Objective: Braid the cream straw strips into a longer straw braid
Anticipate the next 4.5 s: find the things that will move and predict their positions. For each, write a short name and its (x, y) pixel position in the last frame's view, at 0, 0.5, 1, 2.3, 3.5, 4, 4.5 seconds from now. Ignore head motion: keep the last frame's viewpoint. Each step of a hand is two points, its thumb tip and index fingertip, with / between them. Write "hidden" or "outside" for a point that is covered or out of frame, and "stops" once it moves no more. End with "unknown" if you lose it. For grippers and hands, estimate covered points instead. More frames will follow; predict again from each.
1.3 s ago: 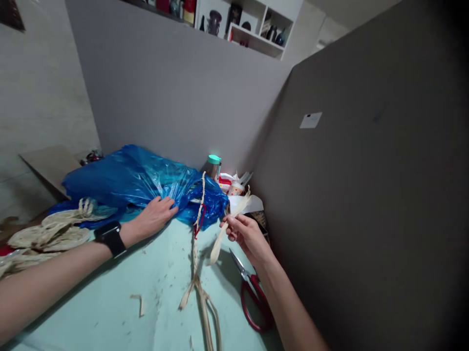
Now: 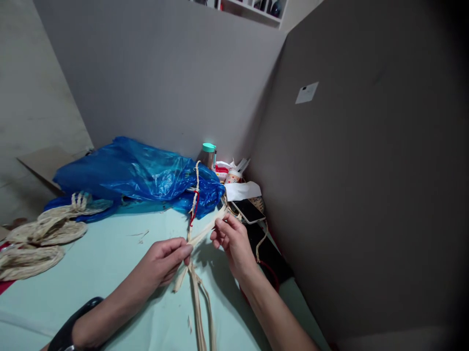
cream straw strip: (202, 235) (212, 229) (216, 240) (186, 264) (185, 257) (185, 253) (184, 253)
left hand: (194, 244)/(186, 264) (191, 245)/(183, 265) (193, 254)/(182, 271) (192, 252)/(189, 253) (192, 252)/(190, 246) (190, 247)/(188, 251) (189, 248)/(187, 251)
right hand: (216, 219)/(217, 225) (233, 211)/(235, 217) (240, 205)/(233, 204) (194, 242)/(199, 232) (189, 247)/(193, 245) stops

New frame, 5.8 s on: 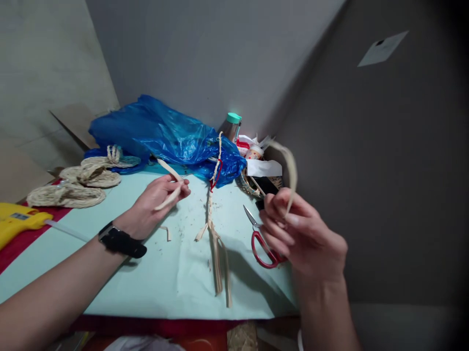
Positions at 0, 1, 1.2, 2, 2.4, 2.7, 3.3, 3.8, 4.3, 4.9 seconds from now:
cream straw braid: (210, 208) (210, 208) (211, 207) (204, 204) (205, 196) stops
cream straw strip: (174, 191) (190, 238) (174, 238) (166, 251) (173, 245) (173, 246) (164, 260) (153, 261) (160, 267) (165, 271)
thin cream straw strip: (292, 171) (276, 224) stops
left hand: (187, 187)/(183, 182) (206, 218)/(204, 225) (199, 210)/(199, 214) (202, 217)/(199, 222) (205, 214)/(200, 222) (206, 215)/(203, 222) (203, 216)/(194, 228) (190, 209)/(191, 222) (201, 219)/(194, 226) (198, 219)/(196, 221)
right hand: (291, 217)/(290, 216) (207, 213)/(202, 218) (214, 223)/(217, 227) (198, 230)/(205, 232) (209, 224)/(209, 226) (204, 222)/(201, 230) (200, 217)/(207, 229) (204, 212)/(206, 230) (201, 216)/(204, 232) (202, 215)/(209, 234)

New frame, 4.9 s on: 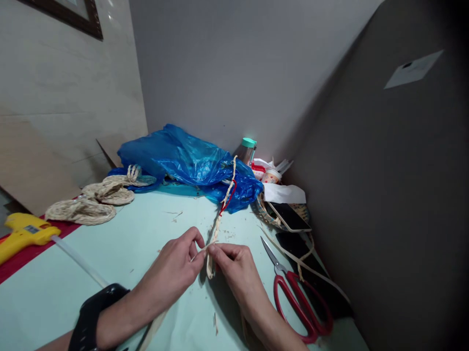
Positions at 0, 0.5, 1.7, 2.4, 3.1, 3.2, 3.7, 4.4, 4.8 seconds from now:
cream straw strip: (157, 323) hidden (202, 313) (196, 302) (199, 300) (197, 300) (199, 308) (188, 296) (169, 299)
left hand: (207, 250)/(204, 252) (209, 264)/(213, 275) (220, 250)/(215, 242) (219, 252)/(216, 259) (218, 252)/(218, 252) (218, 252)/(219, 249) (219, 253)/(213, 259) (216, 252)/(210, 257) (216, 252)/(213, 252)
right hand: (211, 245)/(218, 272) (212, 249)/(218, 272) (216, 256)/(206, 253) (217, 260)/(219, 269) (223, 254)/(223, 265) (216, 256)/(217, 270) (217, 265)/(222, 283) (214, 301)/(205, 284) (220, 259)/(218, 257)

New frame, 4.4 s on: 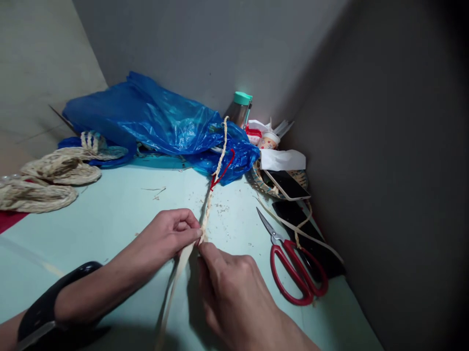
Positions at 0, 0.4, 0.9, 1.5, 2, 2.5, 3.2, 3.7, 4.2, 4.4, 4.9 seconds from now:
cream straw strip: (174, 283) (147, 296) (145, 303) (173, 306) (175, 326) (186, 323) (192, 332) (211, 326) (201, 349) outside (243, 338)
left hand: (206, 232)/(199, 238) (205, 233)/(201, 233) (202, 230)/(197, 236) (200, 227)/(198, 232) (191, 240)/(197, 256) (194, 243)/(204, 251) (208, 241)/(201, 253) (205, 238)/(205, 245) (203, 240)/(193, 264) (204, 237)/(201, 256) (202, 242)/(211, 242)
right hand: (206, 282)/(196, 264) (209, 242)/(207, 238) (199, 230)/(202, 247) (205, 233)/(204, 246) (206, 242)/(195, 243) (197, 242)/(201, 242) (204, 243)/(207, 227) (220, 251)/(212, 251) (202, 277)/(193, 264) (199, 273)/(191, 267) (192, 243)/(190, 254)

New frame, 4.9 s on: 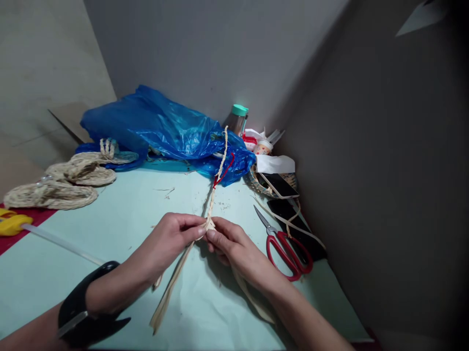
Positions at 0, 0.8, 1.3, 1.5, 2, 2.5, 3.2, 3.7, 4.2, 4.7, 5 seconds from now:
cream straw strip: (248, 295) (251, 311) (245, 295) (246, 294) (217, 232) (202, 249) (172, 282) (184, 288) hidden hidden hidden
left hand: (213, 229)/(218, 230) (211, 246)/(209, 261) (215, 221)/(212, 226) (216, 223)/(213, 232) (212, 233)/(206, 240) (213, 233)/(209, 239) (211, 232)/(205, 223) (203, 232)/(203, 239) (209, 244)/(210, 256) (201, 259)/(220, 245) (200, 267)/(216, 260)
right hand: (204, 229)/(203, 239) (211, 232)/(206, 245) (212, 226)/(202, 242) (211, 231)/(204, 240) (219, 239)/(214, 236) (213, 253)/(205, 257) (206, 230)/(214, 246) (212, 235)/(210, 249) (211, 230)/(207, 247) (209, 231)/(207, 240) (209, 233)/(210, 238)

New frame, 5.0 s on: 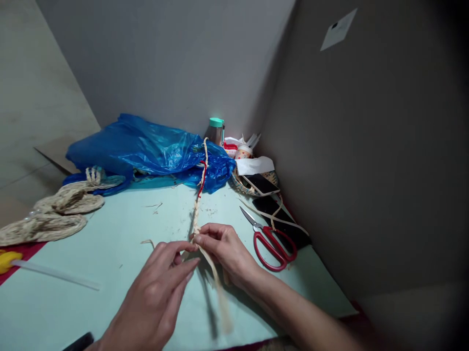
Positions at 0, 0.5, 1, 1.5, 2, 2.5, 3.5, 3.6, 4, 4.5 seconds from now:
cream straw strip: hidden (151, 305) (152, 311) (145, 307) (126, 334) (120, 331) (177, 298) (182, 296) (212, 293) (224, 306)
left hand: (186, 270)/(201, 262) (202, 238)/(202, 245) (196, 244)/(194, 252) (190, 238)/(194, 237) (188, 243)/(186, 251) (189, 241)/(185, 249) (187, 263)/(185, 275) (185, 251)/(174, 269) (194, 247)/(193, 243) (194, 244)/(190, 251)
right hand: (192, 238)/(195, 243) (197, 244)/(188, 248) (202, 279)/(192, 269) (199, 227)/(193, 237) (190, 242)/(198, 265) (196, 244)/(205, 264) (192, 244)/(196, 261) (193, 244)/(192, 260) (193, 245)/(189, 262) (193, 250)/(195, 265)

